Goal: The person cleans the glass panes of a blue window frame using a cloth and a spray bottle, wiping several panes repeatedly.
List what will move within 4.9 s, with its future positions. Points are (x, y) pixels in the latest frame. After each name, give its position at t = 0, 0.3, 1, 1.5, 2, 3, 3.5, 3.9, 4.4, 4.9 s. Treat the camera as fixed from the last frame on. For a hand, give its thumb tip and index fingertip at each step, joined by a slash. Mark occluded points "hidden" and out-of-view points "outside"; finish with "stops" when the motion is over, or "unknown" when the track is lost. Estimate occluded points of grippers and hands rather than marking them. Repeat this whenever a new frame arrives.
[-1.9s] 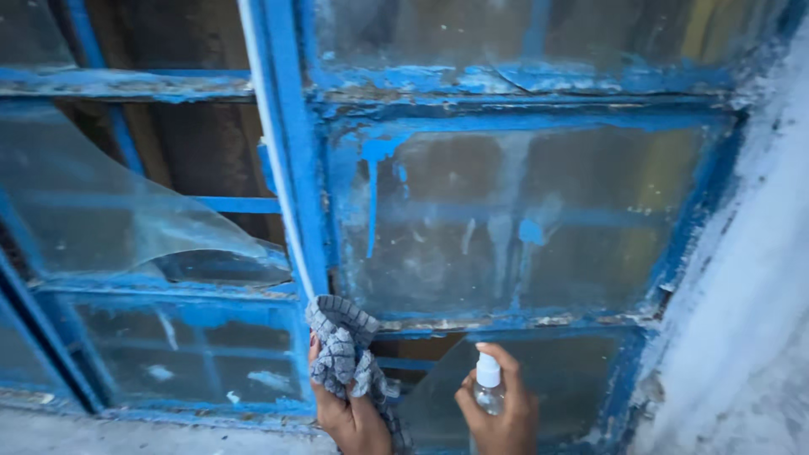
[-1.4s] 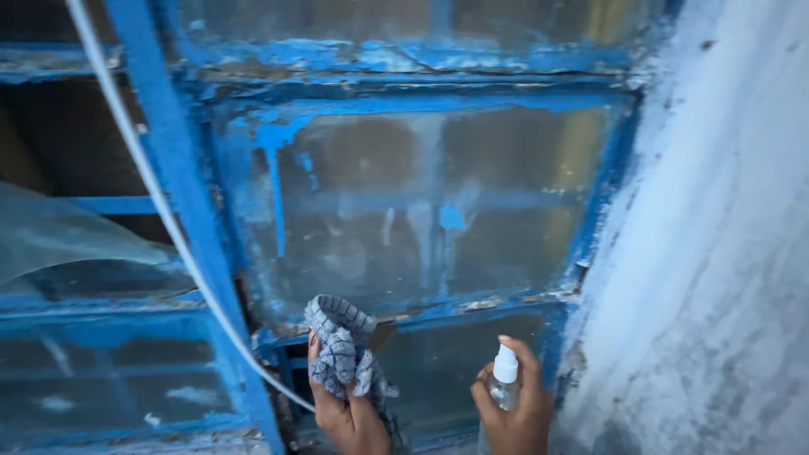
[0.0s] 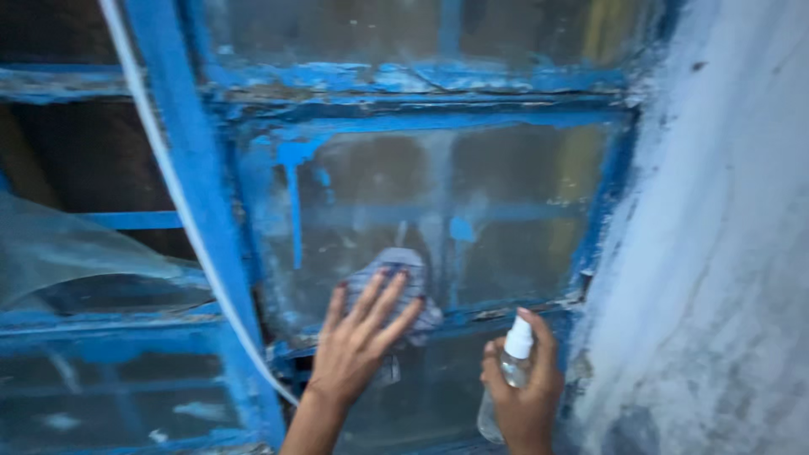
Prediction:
blue and white checked cloth: (392, 294) (317, 294) (356, 217) (350, 289) (356, 314) (423, 242) (484, 236) (543, 195) (386, 241) (558, 202)
small clear spray bottle with white nozzle: (508, 377) (473, 378) (503, 339) (472, 391) outside outside hidden hidden hidden hidden
left hand: (381, 332)/(418, 298) (324, 296)/(308, 255) (363, 219)/(382, 174) (359, 304)/(373, 264) (369, 334)/(384, 291) (431, 270)/(421, 178) (343, 245)/(306, 184) (333, 236)/(260, 175) (314, 246)/(250, 181) (306, 248)/(247, 195)
right hand: (490, 348)/(521, 310) (456, 353)/(485, 317) (487, 310)/(521, 272) (457, 389)/(482, 346) outside/(454, 423) (438, 236)/(465, 189) (476, 240)/(465, 210) (487, 218)/(496, 181) (356, 286)/(326, 264) (509, 235)/(511, 198)

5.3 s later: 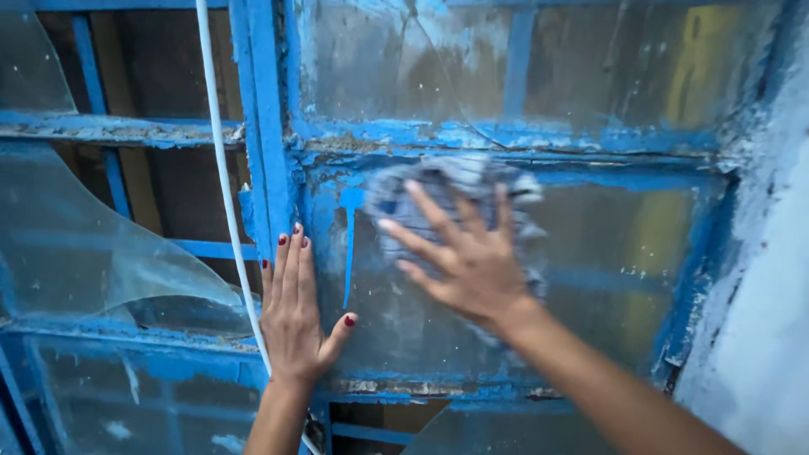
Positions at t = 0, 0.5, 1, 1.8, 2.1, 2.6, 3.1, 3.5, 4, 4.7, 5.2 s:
blue and white checked cloth: (458, 221) (449, 329) (503, 313) (601, 251) (396, 232) (544, 313) (414, 250) (529, 317) (448, 250) (616, 263) (398, 324)
left hand: (357, 310)/(301, 239) (353, 319)/(306, 258) (357, 337)/(307, 270) (351, 332)/(306, 270) (345, 333)/(303, 267) (353, 338)/(303, 277) (342, 343)/(297, 282) (326, 332)/(298, 283) (341, 335)/(300, 282) (342, 340)/(302, 285) (337, 343)/(297, 288)
right hand: (399, 270)/(382, 226) (421, 388)/(385, 365) (473, 371)/(439, 348) (541, 292)/(534, 252) (341, 294)/(319, 247) (520, 370)/(489, 342) (377, 310)/(349, 263) (510, 376)/(474, 348) (405, 307)/(382, 259) (550, 288)/(541, 242) (361, 380)/(328, 349)

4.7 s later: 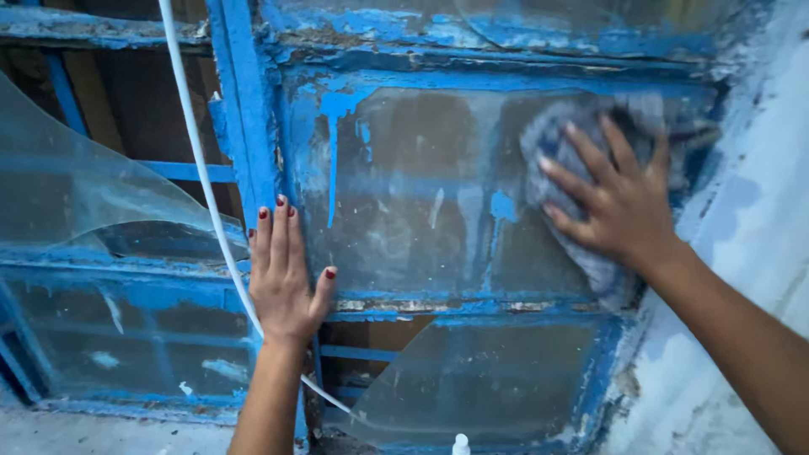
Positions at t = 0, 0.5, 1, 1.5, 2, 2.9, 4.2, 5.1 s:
blue and white checked cloth: (604, 183) (389, 250) (540, 171) (407, 251) (622, 190) (540, 243) (533, 155) (617, 172)
left hand: (334, 263)/(290, 210) (329, 266)/(285, 213) (325, 278)/(289, 228) (326, 276)/(287, 228) (409, 223)/(381, 166) (407, 228)/(381, 168) (341, 213)/(275, 142) (343, 262)/(293, 211)
right hand: (539, 212)/(532, 165) (354, 303)/(320, 273) (499, 215)/(469, 172) (394, 308)/(350, 283) (571, 191)/(598, 139) (502, 271)/(494, 231) (458, 158)/(470, 104) (548, 198)/(537, 145)

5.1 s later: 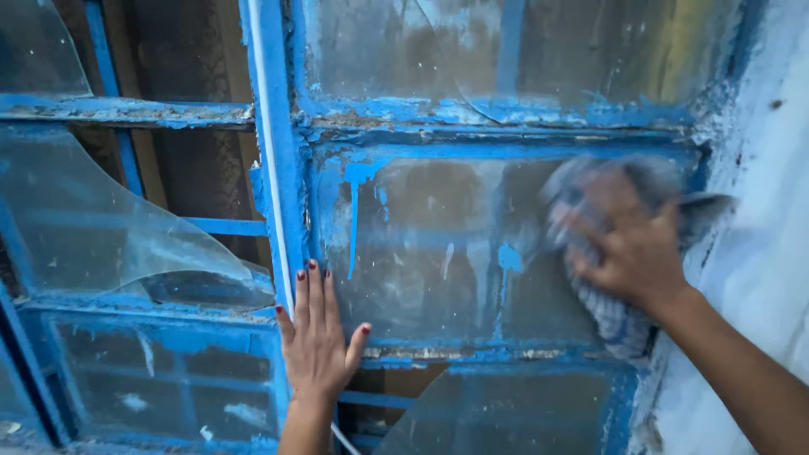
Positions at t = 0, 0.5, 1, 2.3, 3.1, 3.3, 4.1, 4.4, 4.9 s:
blue and white checked cloth: (622, 238) (405, 316) (619, 290) (626, 251) (565, 232) (454, 231) (630, 321) (436, 309) (594, 321)
left hand: (366, 320)/(322, 272) (363, 325)/(313, 280) (359, 320)/(318, 279) (357, 323)/(316, 282) (336, 209)/(271, 167) (321, 208)/(276, 158) (359, 310)/(324, 261) (359, 310)/(322, 261) (386, 311)/(340, 270)
right hand: (558, 260)/(545, 213) (367, 352)/(342, 317) (567, 300)/(565, 256) (572, 243)/(596, 199) (511, 213)/(540, 167) (396, 233)/(401, 184) (593, 304)/(621, 264) (390, 328)/(386, 287) (546, 332)/(558, 288)

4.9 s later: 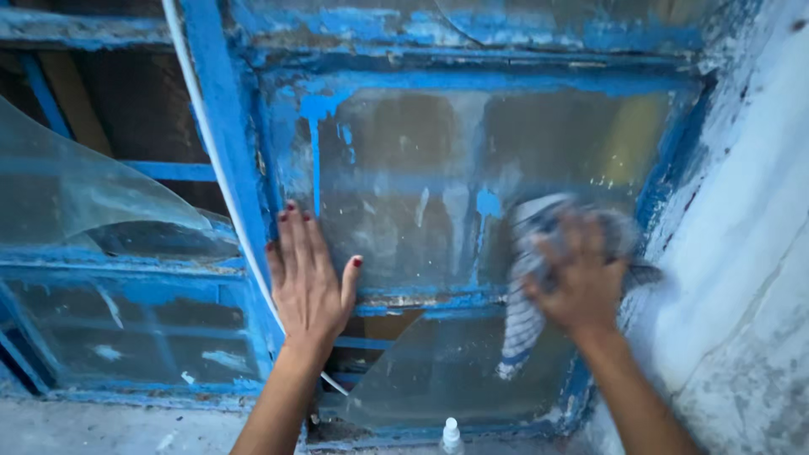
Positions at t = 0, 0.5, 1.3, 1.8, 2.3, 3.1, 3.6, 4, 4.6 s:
blue and white checked cloth: (569, 263) (478, 226) (565, 176) (411, 267) (516, 217) (576, 260) (379, 276) (612, 198) (414, 188)
left hand: (357, 257)/(305, 215) (356, 277)/(308, 228) (307, 248)/(256, 200) (314, 259)/(253, 209) (329, 271)/(272, 222) (323, 272)/(266, 223) (316, 268)/(265, 222) (315, 255)/(265, 213) (320, 164)/(272, 100)
right hand: (521, 275)/(535, 231) (424, 221)/(445, 176) (518, 142)/(571, 90) (381, 297)/(360, 261) (463, 208)/(489, 157) (537, 246)/(562, 204) (342, 313)/(326, 294) (572, 172)/(600, 127) (359, 200)/(343, 158)

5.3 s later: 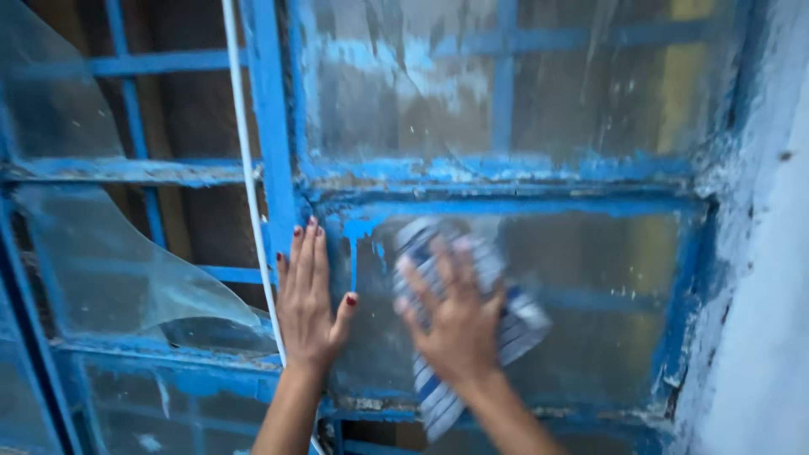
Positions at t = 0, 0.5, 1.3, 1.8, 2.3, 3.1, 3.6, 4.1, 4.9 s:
blue and white checked cloth: (465, 310) (442, 273) (446, 352) (566, 300) (612, 284) (438, 364) (528, 366) (456, 373) (441, 385)
left hand: (356, 291)/(316, 230) (349, 322)/(305, 265) (349, 329)/(300, 278) (361, 335)/(307, 284) (353, 329)/(308, 285) (344, 335)/(308, 289) (346, 340)/(310, 293) (349, 341)/(307, 292) (383, 361)/(342, 308)
right hand: (405, 308)/(407, 263) (390, 280)/(367, 239) (406, 385)/(372, 355) (532, 270)/(573, 232) (565, 272)/(564, 226) (405, 400)/(375, 372) (477, 403)/(465, 374) (413, 396)/(391, 364) (421, 401)/(380, 375)

